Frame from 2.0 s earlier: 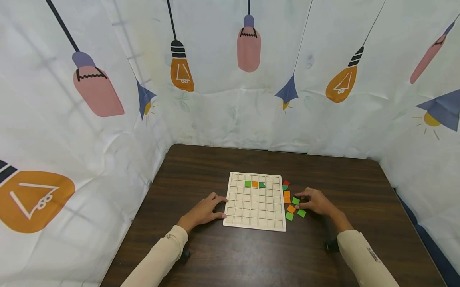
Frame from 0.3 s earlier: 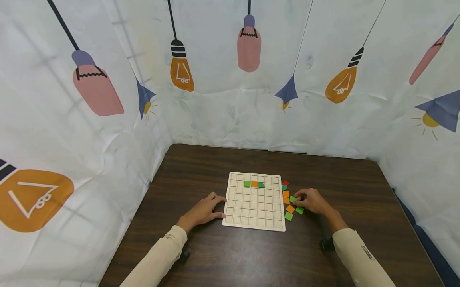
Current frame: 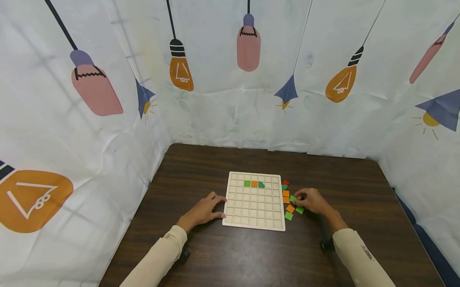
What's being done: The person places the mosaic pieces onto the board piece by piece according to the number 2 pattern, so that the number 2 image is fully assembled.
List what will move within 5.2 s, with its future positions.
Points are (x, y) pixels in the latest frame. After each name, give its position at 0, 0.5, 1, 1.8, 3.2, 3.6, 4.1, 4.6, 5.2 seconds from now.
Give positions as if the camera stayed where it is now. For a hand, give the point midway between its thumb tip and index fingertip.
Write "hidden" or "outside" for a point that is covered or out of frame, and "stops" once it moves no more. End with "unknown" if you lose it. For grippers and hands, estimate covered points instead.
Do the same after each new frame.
light green square tile: (293, 199) (292, 198) (292, 199) (294, 198) (268, 187) (263, 188) stops
right hand: (289, 202) (286, 201) (285, 201) (286, 201) (260, 191) (254, 192) stops

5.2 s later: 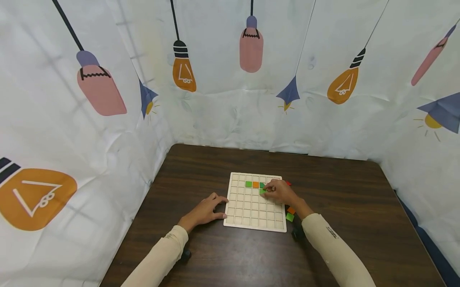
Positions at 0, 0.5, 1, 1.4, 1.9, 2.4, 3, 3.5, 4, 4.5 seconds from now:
right hand: (256, 195) (272, 189) (283, 187) (283, 185) (281, 185) (283, 186) (284, 186) (286, 189) stops

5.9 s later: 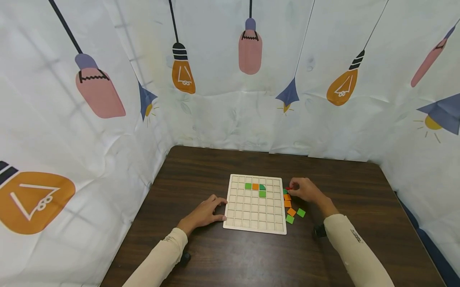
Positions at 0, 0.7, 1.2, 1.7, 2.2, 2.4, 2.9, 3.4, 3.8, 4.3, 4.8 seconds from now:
right hand: (284, 193) (283, 191) (282, 194) (280, 192) (282, 193) (281, 194) (279, 194) (280, 195) (279, 196) (277, 194) (275, 194)

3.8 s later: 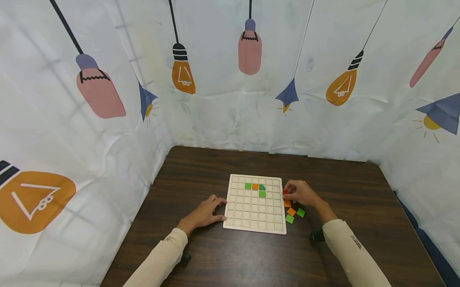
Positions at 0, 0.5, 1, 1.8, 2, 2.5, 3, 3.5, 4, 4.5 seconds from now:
red quarter-circle tile: (285, 192) (284, 191) (282, 191) (279, 193) (278, 193) (276, 195) (269, 199) (264, 200) stops
right hand: (279, 196) (276, 194) (275, 194) (271, 196) (270, 196) (267, 200) (259, 204) (255, 204) stops

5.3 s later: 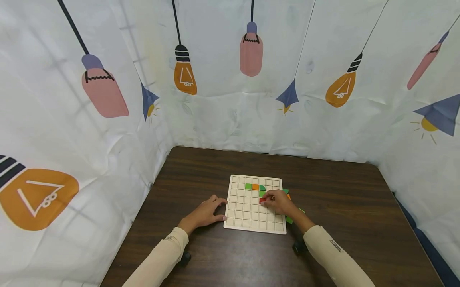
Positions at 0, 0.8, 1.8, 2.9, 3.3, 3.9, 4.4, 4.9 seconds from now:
right hand: (256, 203) (261, 202) (283, 199) (284, 200) (285, 200) (284, 198) (280, 198) (280, 199)

